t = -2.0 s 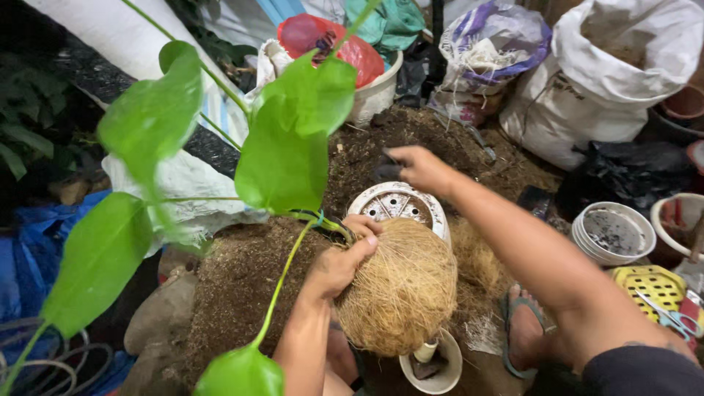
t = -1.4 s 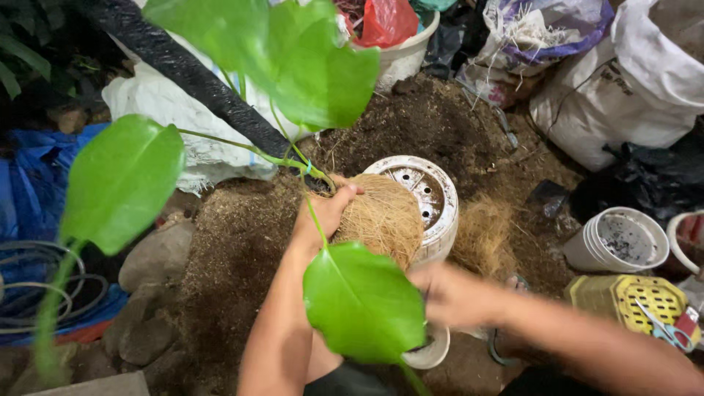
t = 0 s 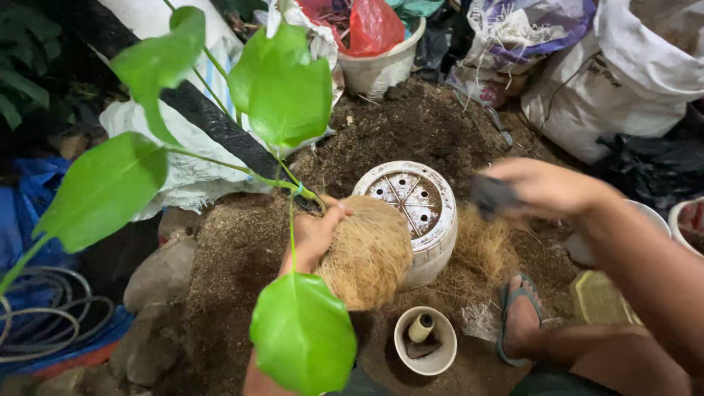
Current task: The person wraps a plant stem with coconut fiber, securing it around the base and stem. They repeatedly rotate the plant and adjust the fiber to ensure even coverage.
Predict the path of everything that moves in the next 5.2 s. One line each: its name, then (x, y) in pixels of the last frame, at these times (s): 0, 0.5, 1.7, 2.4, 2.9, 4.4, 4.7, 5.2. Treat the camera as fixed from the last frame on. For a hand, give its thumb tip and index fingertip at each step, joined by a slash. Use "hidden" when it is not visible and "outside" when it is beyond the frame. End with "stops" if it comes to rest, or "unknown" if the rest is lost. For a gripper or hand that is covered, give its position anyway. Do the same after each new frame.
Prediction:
leafy plant with coconut fiber ball and black pole: (363, 247) (369, 265) (384, 264) (369, 246) (378, 275) (363, 270) (375, 223) (364, 249)
left hand: (342, 209)/(348, 213) (339, 227)/(345, 228) (366, 223)/(368, 226) (343, 204)/(351, 207) (352, 214)/(353, 214) (355, 208)/(356, 212) (356, 209)/(360, 215) (356, 199)/(356, 210)
right hand: (488, 198)/(478, 209) (464, 127)/(463, 127) (385, 180)/(372, 173) (398, 337)/(394, 333) (393, 240)/(368, 229) (397, 195)/(384, 186) (384, 225)/(377, 224) (415, 263)/(407, 258)

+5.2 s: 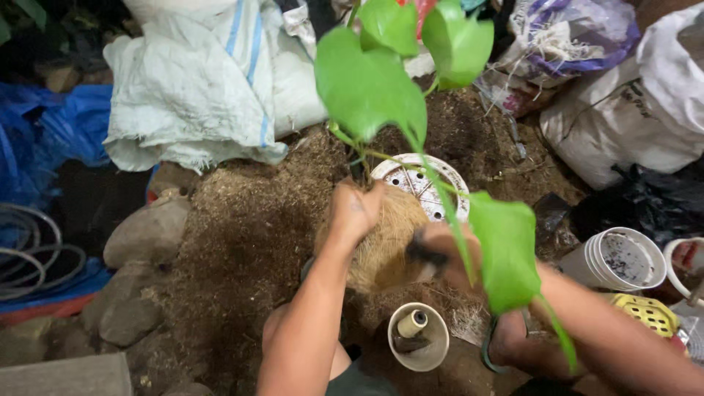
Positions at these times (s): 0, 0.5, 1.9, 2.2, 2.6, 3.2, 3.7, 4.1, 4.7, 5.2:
leafy plant with coconut fiber ball and black pole: (380, 236) (391, 247) (391, 224) (397, 243) (394, 241) (362, 250) (378, 227) (391, 219) (405, 234) (409, 240)
left hand: (381, 183)/(377, 194) (379, 191)/(379, 200) (381, 184)/(375, 214) (388, 189)/(379, 210) (375, 182)/(365, 190) (334, 172)/(339, 177) (332, 168)/(337, 172) (375, 174)/(370, 186) (411, 195)/(394, 192) (414, 211)/(394, 197)
right hand: (433, 261)/(426, 254) (385, 255)/(378, 250) (411, 273)/(395, 253) (409, 166)/(401, 158) (413, 256)/(414, 238) (423, 259)/(414, 254) (400, 333)/(396, 320) (433, 277)/(422, 267) (432, 159)/(429, 137) (420, 162)/(415, 146)

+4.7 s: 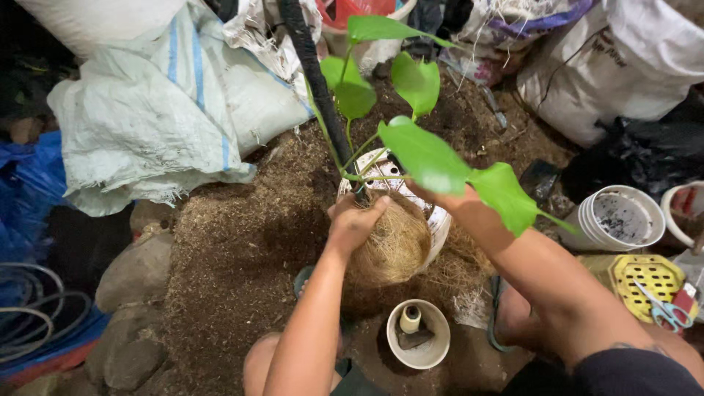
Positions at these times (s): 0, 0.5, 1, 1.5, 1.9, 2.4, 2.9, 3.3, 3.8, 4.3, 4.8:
leafy plant with coconut fiber ball and black pole: (387, 240) (392, 245) (408, 270) (340, 238) (335, 245) (349, 246) (340, 240) (320, 240) (373, 291) (351, 238) (363, 265)
left hand: (387, 199)/(371, 197) (392, 215)/(372, 202) (390, 222)/(392, 223) (318, 187)/(320, 208) (296, 194)/(310, 214) (292, 194)/(311, 196) (276, 191)/(286, 198) (244, 196)/(259, 194) (299, 211)/(332, 217) (267, 194)/(299, 192) (340, 207)/(346, 221)
right hand: (401, 159)/(394, 137) (394, 162)/(386, 145) (398, 174)/(389, 165) (476, 187)/(466, 178) (509, 177)/(500, 170) (428, 259)/(416, 245) (459, 255)/(454, 254) (440, 282)/(432, 271) (507, 160)/(508, 157) (425, 372)/(415, 361) (402, 181)/(381, 166)

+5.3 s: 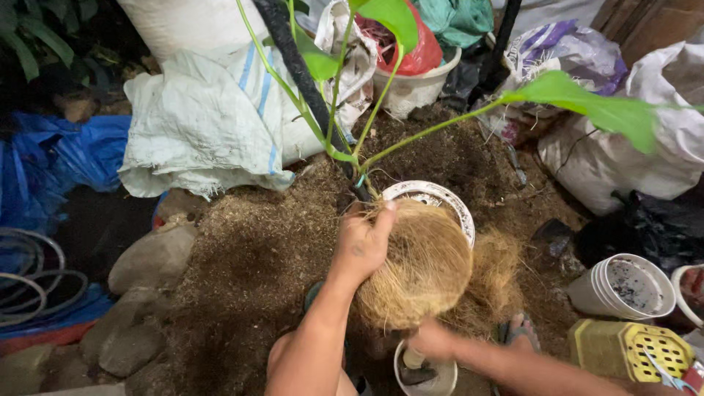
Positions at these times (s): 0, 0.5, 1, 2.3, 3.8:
leafy plant with coconut fiber ball and black pole: (411, 262) (409, 273) (414, 252) (403, 246) (397, 237)
left hand: (393, 204)/(395, 228) (408, 220)/(394, 217) (394, 204)/(381, 205) (392, 202)/(379, 202) (374, 197)/(363, 208)
right hand: (400, 335)/(392, 327) (441, 186)/(426, 172) (384, 358)/(371, 349) (454, 188)/(444, 174) (443, 296)/(429, 289)

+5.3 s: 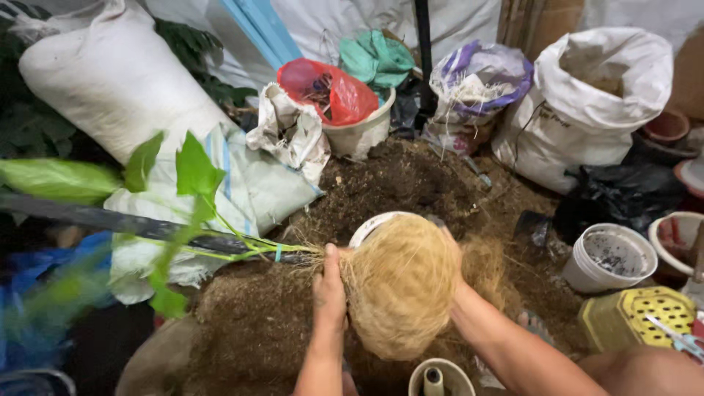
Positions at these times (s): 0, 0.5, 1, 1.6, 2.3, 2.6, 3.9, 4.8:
leafy plant with coconut fiber ball and black pole: (398, 284) (397, 287) (396, 282) (393, 271) (382, 270) (391, 279) (368, 272) (409, 256)
left hand: (331, 245)/(355, 248) (346, 249)/(365, 248) (342, 246)/(359, 235) (346, 250)/(352, 235) (336, 254)/(334, 243) (332, 257)/(337, 242) (309, 252)/(319, 238) (342, 232)/(365, 231)
right hand: (426, 230)/(421, 224) (459, 201)/(451, 194) (394, 314)/(390, 308) (417, 206)/(411, 199) (458, 243)/(439, 228) (418, 268)/(413, 255) (433, 346)/(413, 344) (470, 225)/(437, 221)

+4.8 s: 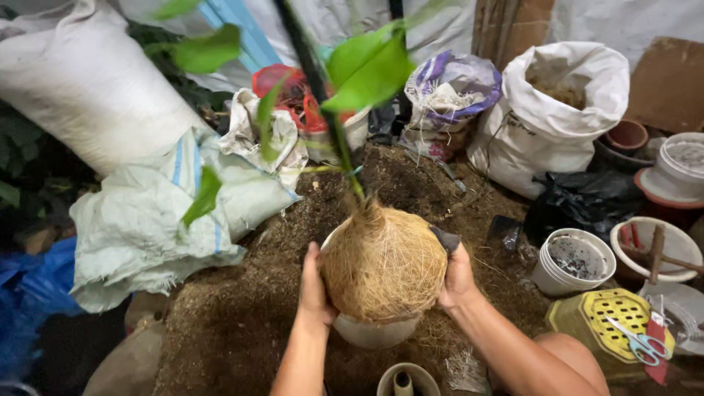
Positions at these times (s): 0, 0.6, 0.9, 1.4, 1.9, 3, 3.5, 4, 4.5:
leafy plant with coconut fiber ball and black pole: (383, 262) (397, 288) (390, 286) (399, 300) (393, 285) (384, 276) (374, 263) (372, 262) (380, 263)
left hand: (314, 242)/(339, 239) (327, 269)/(337, 274) (326, 265)/(349, 262) (329, 259)/(371, 257) (326, 257)/(366, 244) (315, 270)/(354, 252) (309, 260)/(343, 240) (309, 261)/(340, 238) (318, 271)/(351, 245)
right hand: (440, 227)/(409, 225) (443, 223)/(415, 235) (431, 216)/(402, 231) (427, 236)/(409, 251) (456, 210)/(415, 225) (446, 253)/(434, 226) (418, 252)/(430, 221) (410, 268)/(428, 216) (445, 258)/(425, 233)

